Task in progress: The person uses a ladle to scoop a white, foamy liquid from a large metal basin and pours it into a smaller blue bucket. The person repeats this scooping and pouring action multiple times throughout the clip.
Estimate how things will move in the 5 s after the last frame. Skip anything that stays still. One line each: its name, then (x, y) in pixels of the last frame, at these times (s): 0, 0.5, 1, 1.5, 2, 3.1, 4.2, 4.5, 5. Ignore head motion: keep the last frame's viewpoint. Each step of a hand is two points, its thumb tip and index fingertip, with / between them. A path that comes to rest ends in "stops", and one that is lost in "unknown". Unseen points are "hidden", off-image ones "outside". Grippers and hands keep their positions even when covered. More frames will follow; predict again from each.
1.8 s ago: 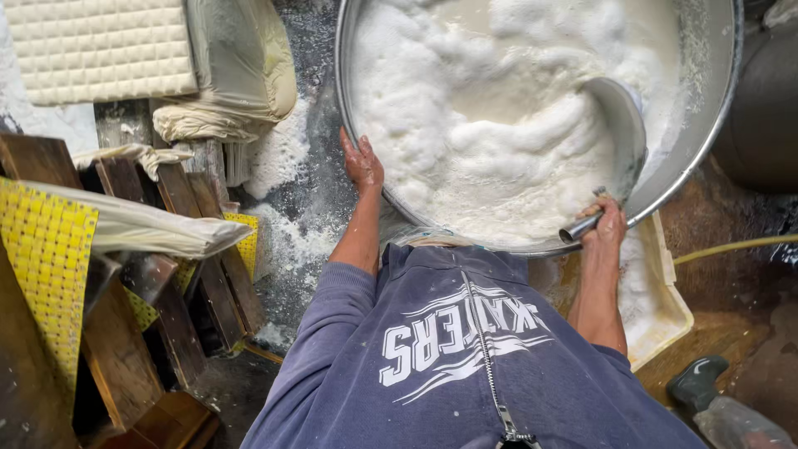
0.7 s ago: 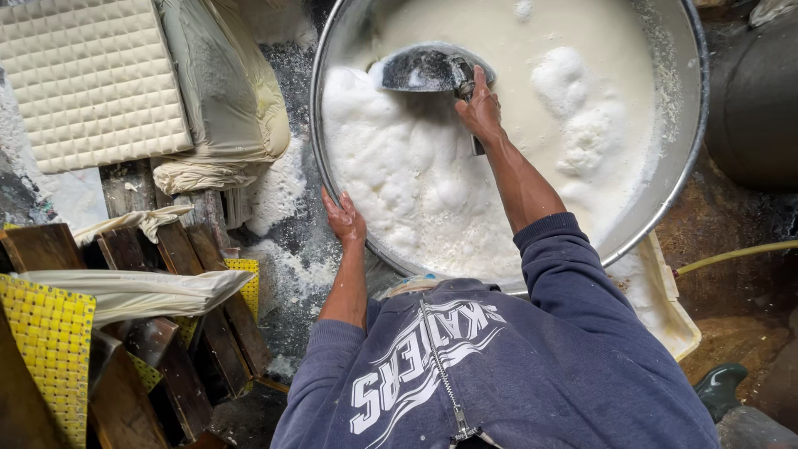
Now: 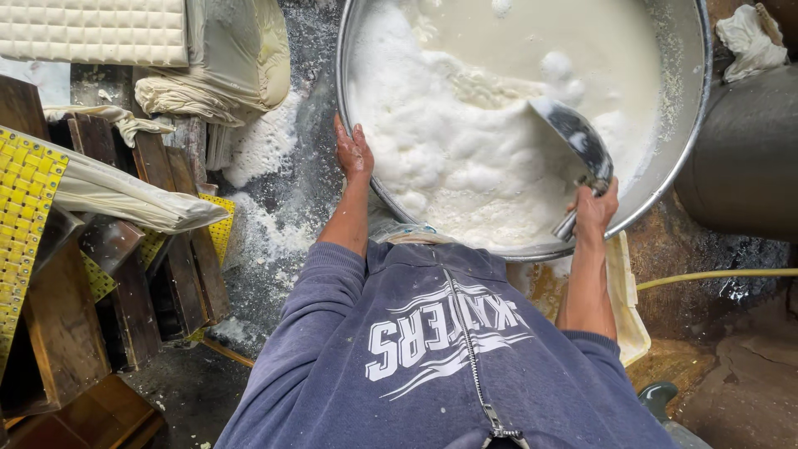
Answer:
wide metal ladle: (580, 150) (560, 104) (502, 10) (480, 77) (562, 145) outside (562, 155) (556, 118) (502, 1)
right hand: (581, 192)/(603, 172) (539, 158)/(538, 164) (501, 61)/(508, 47) (498, 111)/(523, 74) (566, 187)/(584, 168) (484, 49)/(493, 36) (557, 200)/(566, 194) (536, 174)/(536, 182) (498, 62)/(501, 63)

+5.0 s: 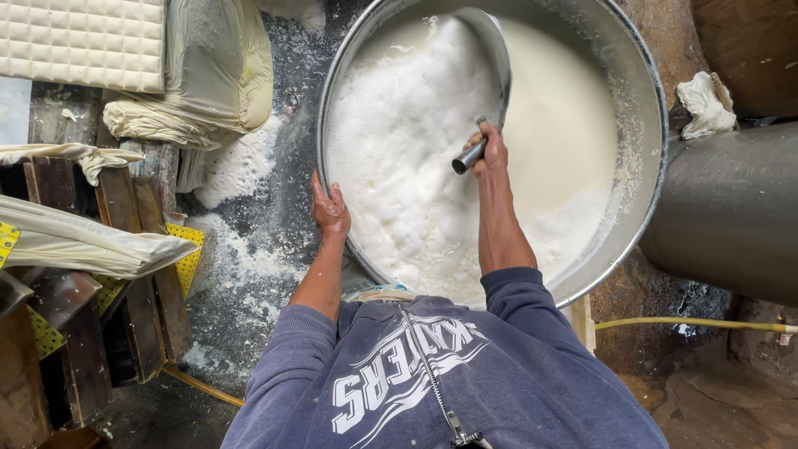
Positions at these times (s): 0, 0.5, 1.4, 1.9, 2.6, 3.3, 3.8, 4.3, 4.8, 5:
wide metal ladle: (489, 69) (429, 119) (539, 225) (527, 116) (444, 118) (531, 230) (529, 176) (479, 79) (458, 140) (488, 162)
right hand: (482, 125)/(484, 125) (449, 151)/(472, 115) (523, 271)/(525, 271) (501, 165)/(502, 168) (462, 149)/(486, 115) (524, 279)/(536, 270) (500, 228)/(499, 227) (480, 121)/(484, 109) (476, 167)/(496, 136) (505, 192)/(524, 166)

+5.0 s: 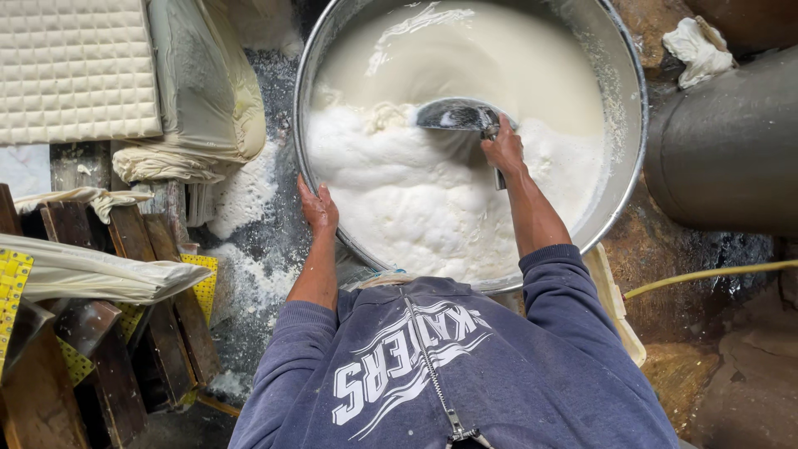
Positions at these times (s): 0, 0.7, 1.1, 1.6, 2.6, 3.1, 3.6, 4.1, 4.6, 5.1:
wide metal ladle: (464, 120) (511, 206) (444, 206) (456, 222) outside outside outside (437, 273) (523, 286) outside
left hand: (323, 186)/(300, 173) (333, 191)/(314, 179) (334, 181)/(313, 171) (329, 173)/(312, 155) (379, 198)/(365, 201) (372, 217)/(362, 217) (381, 200)/(381, 190) (370, 207)/(367, 205) (362, 189)/(362, 184) (394, 233)/(394, 217)
right hand: (487, 145)/(501, 116) (510, 223)/(541, 211) (440, 221)/(461, 210) (430, 318)/(462, 284) outside/(378, 447) outside outside (403, 330)/(397, 337) (474, 328)/(471, 329) outside

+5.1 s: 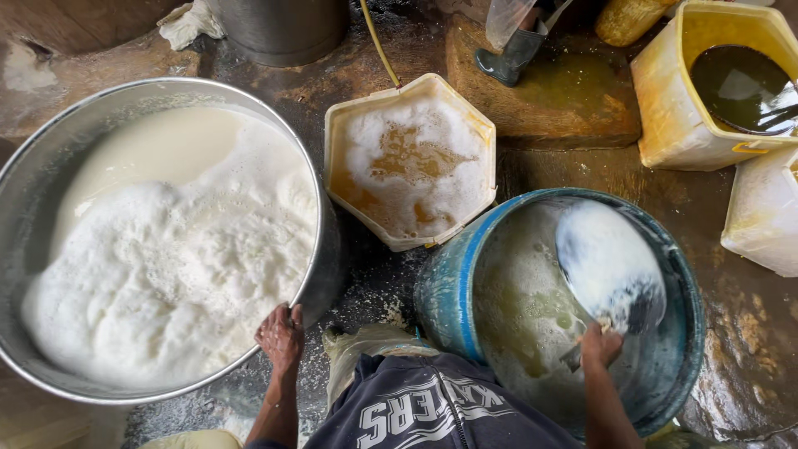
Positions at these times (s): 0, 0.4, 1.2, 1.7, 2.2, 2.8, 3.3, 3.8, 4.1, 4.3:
wide metal ladle: (608, 272) (568, 294) (487, 248) (339, 255) (384, 184) (620, 269) (572, 268) (530, 241) (384, 233) (342, 227)
left hand: (299, 307)/(288, 304) (302, 303)/(292, 304) (310, 303)/(301, 293) (292, 315)/(291, 309) (317, 316)/(301, 306) (308, 306)/(294, 298) (312, 302)/(299, 294) (329, 310)/(321, 299) (321, 311)/(321, 301) (309, 317)/(308, 306)
right hand: (598, 318)/(597, 327) (530, 330)/(529, 339) (505, 315)/(509, 328) (383, 299)/(388, 304) (405, 239)/(408, 242) (588, 311)/(585, 321) (544, 314)/(547, 325) (545, 307)/(545, 317) (422, 285)/(424, 293) (380, 272)/(385, 276)

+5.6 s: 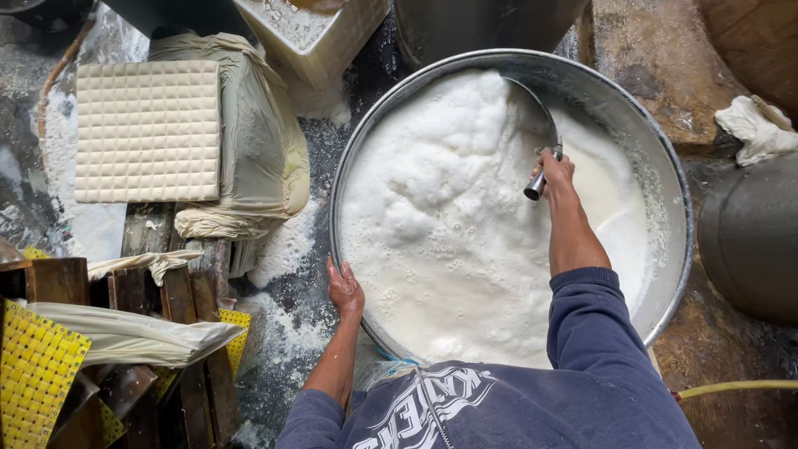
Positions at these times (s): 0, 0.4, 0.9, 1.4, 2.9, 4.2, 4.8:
wide metal ladle: (536, 125) (473, 134) (503, 205) (598, 283) (472, 209) (523, 155) (437, 170)
left hand: (344, 263)/(328, 256) (345, 263)/(331, 255) (349, 252)/(333, 244) (351, 255)/(335, 246) (356, 255)/(343, 245) (362, 262)/(348, 251) (361, 263)/(347, 254)
right hand: (543, 152)/(543, 155) (488, 162)/(515, 137) (520, 244)/(547, 214) (589, 332)/(586, 335) (505, 245)/(523, 212) (517, 204)/(520, 208) (459, 202)/(477, 174)

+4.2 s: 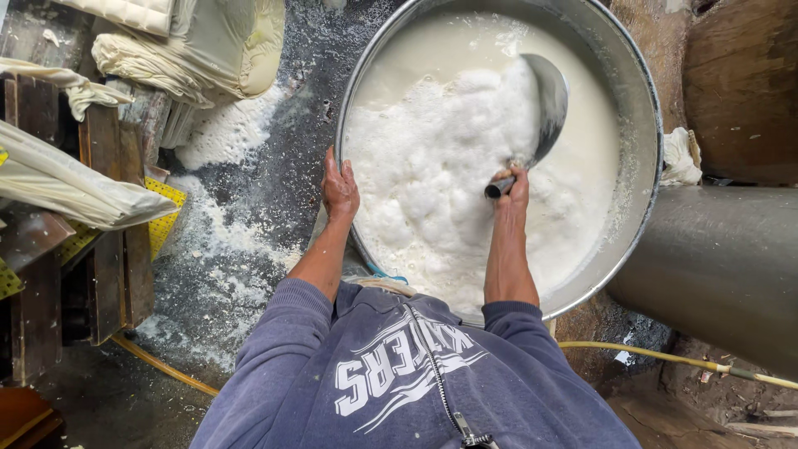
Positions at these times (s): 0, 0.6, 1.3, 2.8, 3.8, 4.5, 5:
wide metal ladle: (541, 112) (457, 92) (518, 204) (480, 90) (532, 237) (512, 99) (471, 116)
right hand: (513, 159)/(514, 164) (467, 136)/(492, 113) (517, 247)/(539, 231) (493, 136)/(519, 113) (515, 279)/(518, 279) (500, 155)/(501, 152) (486, 157)/(508, 125)

